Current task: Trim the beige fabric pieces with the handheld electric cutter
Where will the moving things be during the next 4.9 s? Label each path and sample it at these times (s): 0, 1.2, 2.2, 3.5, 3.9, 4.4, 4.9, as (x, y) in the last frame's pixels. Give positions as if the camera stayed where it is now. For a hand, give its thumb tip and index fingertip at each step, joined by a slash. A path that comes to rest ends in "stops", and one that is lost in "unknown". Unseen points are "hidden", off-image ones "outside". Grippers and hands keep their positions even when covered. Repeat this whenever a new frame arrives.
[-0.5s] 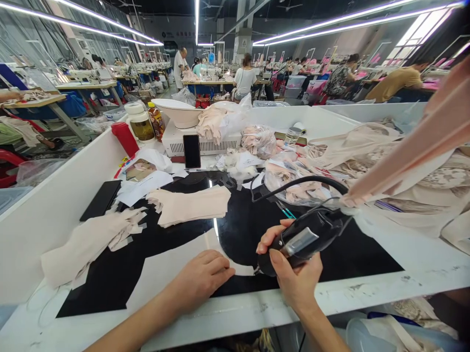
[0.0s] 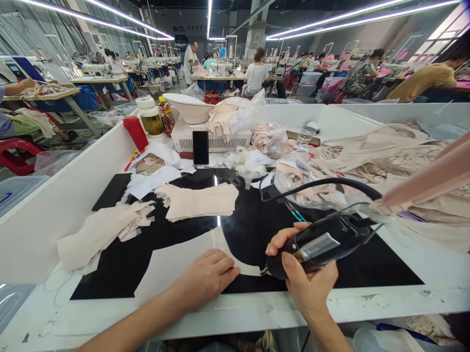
black handheld electric cutter: (317, 245) (299, 236) (312, 241) (316, 249) (312, 225) (294, 225) (279, 220)
beige fabric piece: (187, 264) (187, 264) (186, 265) (185, 264) (202, 262) (210, 283) (207, 283)
left hand: (234, 275)/(239, 272) (238, 276)/(243, 272) (237, 274)/(242, 272) (236, 275)/(242, 270) (209, 263)/(221, 261) (232, 268)/(240, 246) (227, 276)/(239, 243)
right hand: (281, 248)/(297, 229) (266, 235)/(281, 221) (278, 238)/(291, 225) (278, 246)/(293, 231) (280, 225)/(299, 212) (264, 226)/(281, 212) (251, 225)/(267, 213)

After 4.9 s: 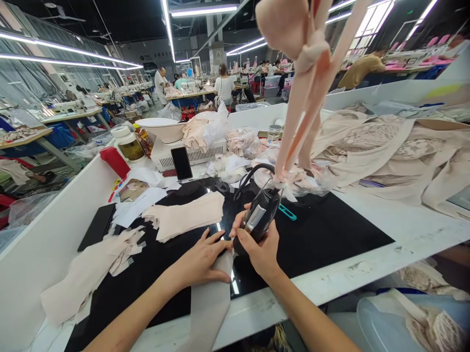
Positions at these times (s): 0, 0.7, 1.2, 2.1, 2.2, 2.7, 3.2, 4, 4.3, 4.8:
black handheld electric cutter: (258, 217) (257, 217) (257, 214) (253, 223) (258, 224) (258, 232) (258, 232) (257, 232) (257, 232) (266, 228)
left hand: (230, 285)/(235, 249) (228, 287)/(236, 253) (229, 286)/(231, 258) (229, 288)/(237, 248) (228, 289)/(237, 246) (230, 287)/(237, 241) (228, 289)/(234, 243) (226, 288)/(236, 269) (226, 289)/(235, 269) (222, 281)/(223, 266)
right hand: (235, 227)/(247, 213) (233, 227)/(246, 213) (234, 223)/(246, 209) (232, 230)/(242, 215) (234, 234)/(244, 218) (236, 245)/(242, 225) unknown

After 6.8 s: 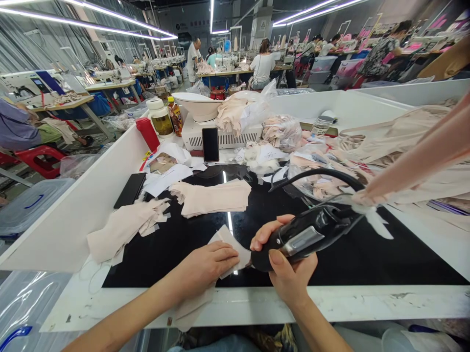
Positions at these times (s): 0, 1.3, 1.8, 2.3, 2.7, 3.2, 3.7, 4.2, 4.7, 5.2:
black handheld electric cutter: (303, 238) (299, 236) (296, 235) (316, 230) (323, 229) (336, 242) (287, 206) (264, 200) (273, 205) (267, 206)
beige fabric piece: (208, 274) (207, 274) (206, 274) (210, 274) (213, 275) (212, 281) (214, 284) (214, 279) stops
left hand: (224, 265)/(241, 262) (234, 270)/(244, 262) (233, 270)/(244, 262) (226, 261)/(234, 252) (227, 260)/(234, 255) (229, 253)/(233, 244) (230, 254)/(235, 248) stops
right hand: (267, 247)/(279, 223) (264, 244)/(277, 224) (262, 242)/(275, 223) (276, 234)/(290, 215) (284, 232)/(298, 214) (292, 243)/(306, 223) (259, 212)/(271, 196) (241, 206)/(252, 191) (246, 209)/(259, 195) (243, 210)/(256, 197)

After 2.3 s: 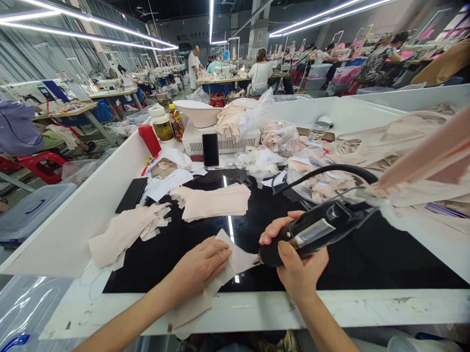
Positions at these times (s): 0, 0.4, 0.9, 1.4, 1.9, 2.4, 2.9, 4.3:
black handheld electric cutter: (314, 233) (321, 231) (334, 244) (285, 210) (263, 204) (272, 208) (266, 209) (270, 213)
beige fabric piece: (211, 279) (214, 280) (213, 287) (215, 289) (215, 285) stops
left hand: (227, 266)/(234, 257) (228, 265)/(235, 260) (229, 258)/(234, 249) (231, 258)/(236, 252) (231, 257)/(236, 254) (229, 257)/(236, 253) (228, 258)/(236, 255) (234, 266)/(241, 260)
right hand: (275, 237)/(288, 218) (283, 235)/(297, 217) (292, 247)/(304, 226) (259, 216)/(270, 200) (240, 210)/(251, 195) (246, 213)/(258, 199) (243, 214)/(255, 201) (248, 218)/(261, 205)

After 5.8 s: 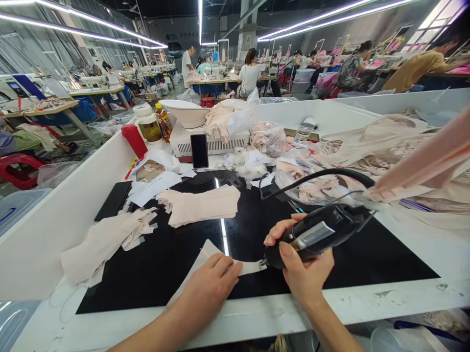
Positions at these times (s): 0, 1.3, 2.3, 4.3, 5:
black handheld electric cutter: (316, 235) (289, 227) (272, 222) (288, 190) (288, 190)
beige fabric piece: (200, 281) (201, 281) (201, 280) (197, 238) (195, 210)
left hand: (235, 277)/(242, 268) (239, 278)/(244, 265) (237, 280)/(243, 264) (201, 219)/(201, 206) (169, 198)/(171, 192)
right hand: (278, 239)/(295, 221) (259, 231)/(272, 215) (246, 227)/(259, 213) (204, 254)/(207, 258) (221, 204)/(222, 200)

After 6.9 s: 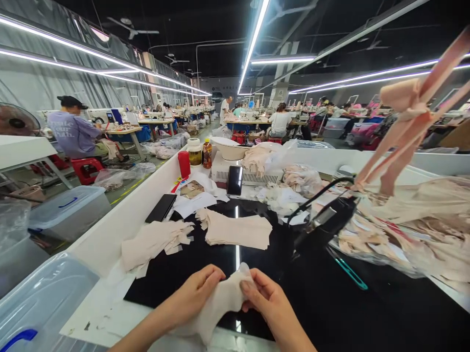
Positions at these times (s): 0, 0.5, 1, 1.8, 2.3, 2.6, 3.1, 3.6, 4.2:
black handheld electric cutter: (325, 227) (325, 227) (325, 227) (325, 227) (325, 227) (325, 227) (325, 227) (325, 227) (330, 248)
beige fabric piece: (217, 305) (230, 303) (240, 320) (227, 295) (216, 288) (215, 289) (217, 286) stops
left hand: (223, 272)/(226, 288) (236, 270)/(232, 286) (253, 305)/(258, 293) (211, 265)/(218, 261) (242, 320)/(251, 306) (243, 320)/(251, 306) (242, 316)/(251, 304) (259, 323)/(257, 321) (259, 316)/(257, 328)
right hand: (243, 279)/(239, 288) (249, 304)/(243, 292) (263, 322)/(240, 309) (261, 263)/(260, 266) (276, 257)/(268, 245) (262, 264)/(258, 265) (268, 262)/(263, 251) (328, 252)/(395, 227) (292, 246)/(326, 232)

